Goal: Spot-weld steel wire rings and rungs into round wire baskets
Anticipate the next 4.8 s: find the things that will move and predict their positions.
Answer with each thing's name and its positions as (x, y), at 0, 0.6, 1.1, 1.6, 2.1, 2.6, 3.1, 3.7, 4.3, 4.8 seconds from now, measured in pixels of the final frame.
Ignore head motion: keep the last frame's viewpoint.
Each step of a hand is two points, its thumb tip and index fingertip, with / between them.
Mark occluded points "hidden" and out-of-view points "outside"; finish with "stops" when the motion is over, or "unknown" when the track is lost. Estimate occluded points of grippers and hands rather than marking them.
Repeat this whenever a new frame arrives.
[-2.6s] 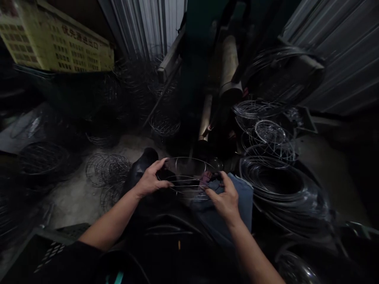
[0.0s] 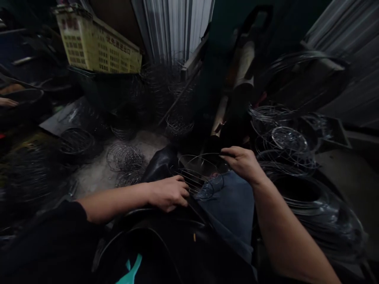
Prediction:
round wire basket frame: (200, 178) (205, 161) (213, 147) (217, 143) (217, 140) (218, 136) (217, 136) (214, 136) (219, 143) (214, 140)
steel wire ring: (208, 175) (205, 150) (215, 134) (218, 131) (219, 128) (219, 125) (218, 125) (217, 130) (224, 138) (218, 135)
left hand: (178, 207)/(185, 209) (186, 159)/(194, 142) (196, 143)/(205, 134) (199, 138)/(205, 133) (202, 134)/(206, 130) (204, 131)/(206, 128) (202, 132)/(205, 127) (205, 145)/(208, 136) (217, 156)/(212, 135) (212, 152)/(206, 132)
right hand: (222, 155)/(219, 152) (216, 141)/(215, 138) (228, 139)/(231, 141) (234, 135)/(237, 138) (232, 133)/(235, 136) (234, 131)/(237, 132) (234, 129)/(237, 131) (240, 142)/(246, 138) (230, 149)/(230, 150) (225, 151)/(226, 149)

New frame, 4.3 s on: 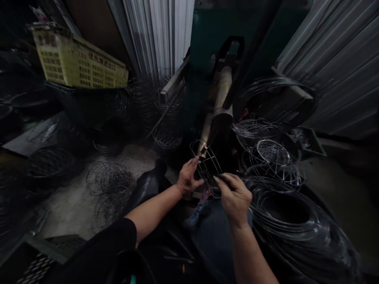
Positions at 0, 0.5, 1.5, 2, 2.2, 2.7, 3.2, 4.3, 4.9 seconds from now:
round wire basket frame: (207, 165) (201, 161) (205, 165) (200, 157) stops
steel wire ring: (210, 162) (204, 158) (208, 162) (204, 155) stops
left hand: (205, 179)/(198, 157) (200, 175)/(192, 154) (200, 178)/(195, 153) (201, 169)/(189, 146) (201, 169)/(189, 145) (199, 165)/(192, 150) (199, 159)/(195, 151) (195, 155)/(192, 160) (192, 152)/(193, 160)
right hand: (217, 178)/(217, 177) (212, 178)/(213, 176) (215, 183)/(219, 180) (209, 158)/(209, 158) (208, 153)/(209, 154) (214, 172)/(214, 172) (215, 167)/(218, 165) (214, 183)/(215, 181) (211, 162)/(213, 162)

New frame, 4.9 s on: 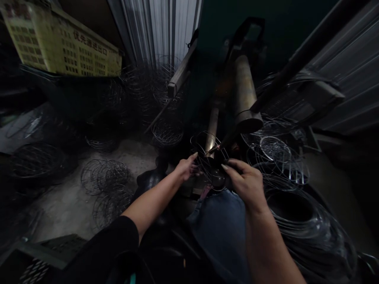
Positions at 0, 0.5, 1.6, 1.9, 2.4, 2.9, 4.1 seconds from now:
round wire basket frame: (209, 161) (211, 160) (212, 159) (212, 158) (213, 158) (214, 163) (223, 184)
steel wire ring: (213, 158) (215, 157) (216, 156) (215, 156) (217, 156) (218, 160) (230, 184)
left hand: (198, 153)/(198, 160) (204, 172)/(207, 157) (208, 168)/(202, 149) stops
right hand: (225, 166)/(224, 165) (225, 188)/(225, 186) (233, 174)/(234, 170) (228, 191)/(228, 186) (228, 187)/(225, 187) (240, 196)/(238, 192) (249, 220)/(247, 199)

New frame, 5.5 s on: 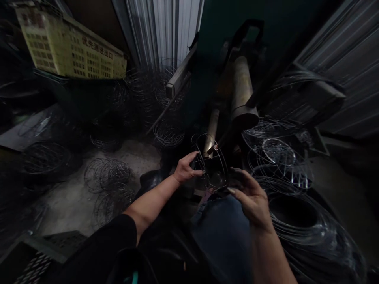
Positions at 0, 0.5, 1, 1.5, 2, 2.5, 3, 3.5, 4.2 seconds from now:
round wire basket frame: (210, 161) (209, 158) (211, 160) (208, 162) (209, 160) (212, 165) (210, 162) (209, 162) (211, 179)
steel wire ring: (213, 159) (213, 155) (214, 157) (212, 159) (212, 157) (217, 163) (214, 158) (213, 158) (214, 173)
left hand: (204, 173)/(200, 153) (205, 172)/(199, 152) (208, 171)/(202, 153) (206, 168)/(200, 155) (207, 163)/(202, 153) (205, 163)/(203, 159) (202, 157)/(201, 158) (202, 157)/(204, 159) (212, 180)/(204, 179)
right hand: (226, 188)/(231, 172) (222, 176)/(222, 175) (222, 171)/(223, 170) (224, 174)/(223, 172) (222, 159)/(219, 161) (236, 175)/(238, 167) (222, 162)/(224, 159) (221, 158)/(224, 156) (205, 201)/(207, 186)

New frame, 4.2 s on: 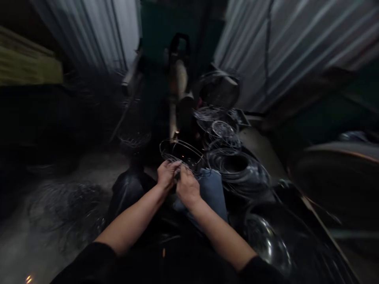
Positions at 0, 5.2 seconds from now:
left hand: (181, 158)/(175, 160) (238, 221)/(247, 209)
right hand: (181, 177)/(180, 166) (299, 234)/(304, 227)

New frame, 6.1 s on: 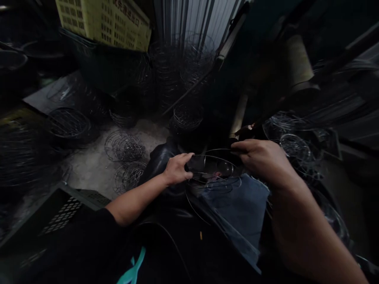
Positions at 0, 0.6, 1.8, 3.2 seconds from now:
round wire basket frame: (214, 173) (234, 150) (238, 139) (231, 140)
steel wire ring: (218, 160) (240, 138) (245, 128) (237, 136)
left hand: (191, 173)/(195, 154) (217, 144)/(227, 139) (227, 135)/(231, 132) (233, 156)/(238, 143)
right hand: (239, 152)/(230, 149) (251, 148)/(250, 149) (259, 132)/(259, 135) (259, 149)/(259, 149)

